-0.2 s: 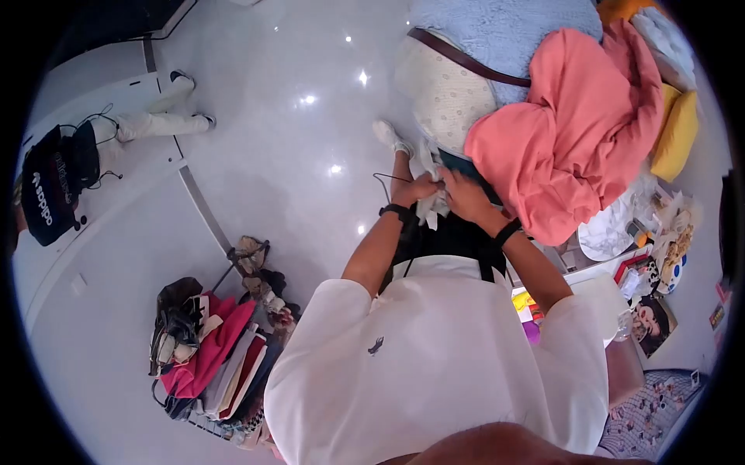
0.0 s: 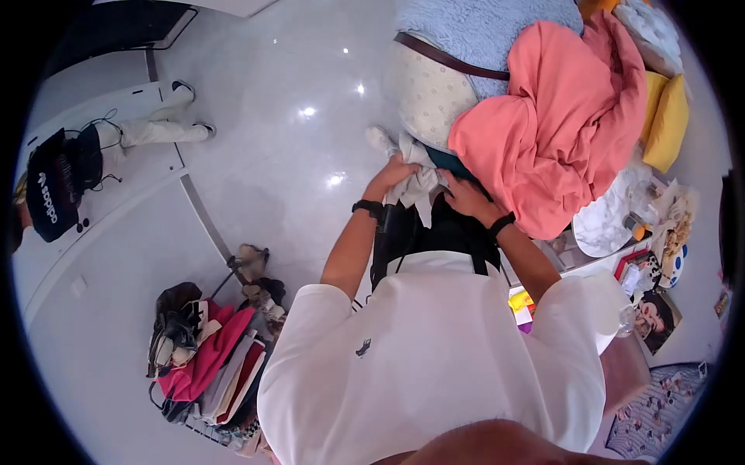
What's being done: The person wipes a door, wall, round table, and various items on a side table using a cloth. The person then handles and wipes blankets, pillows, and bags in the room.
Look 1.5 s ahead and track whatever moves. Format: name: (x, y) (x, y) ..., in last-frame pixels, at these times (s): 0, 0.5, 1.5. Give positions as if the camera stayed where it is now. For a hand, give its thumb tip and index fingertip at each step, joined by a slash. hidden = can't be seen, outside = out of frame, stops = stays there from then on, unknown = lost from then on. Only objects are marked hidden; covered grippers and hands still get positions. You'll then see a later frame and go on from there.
white cleaning cloth: (417, 180) (441, 178) (440, 175)
dark teal flat item: (451, 166) (449, 159) (466, 174)
left hand: (417, 169)/(421, 160) (460, 199)/(451, 186) (449, 176)/(449, 170)
right hand: (447, 197)/(441, 175) (460, 192)/(461, 167) (458, 194)/(461, 187)

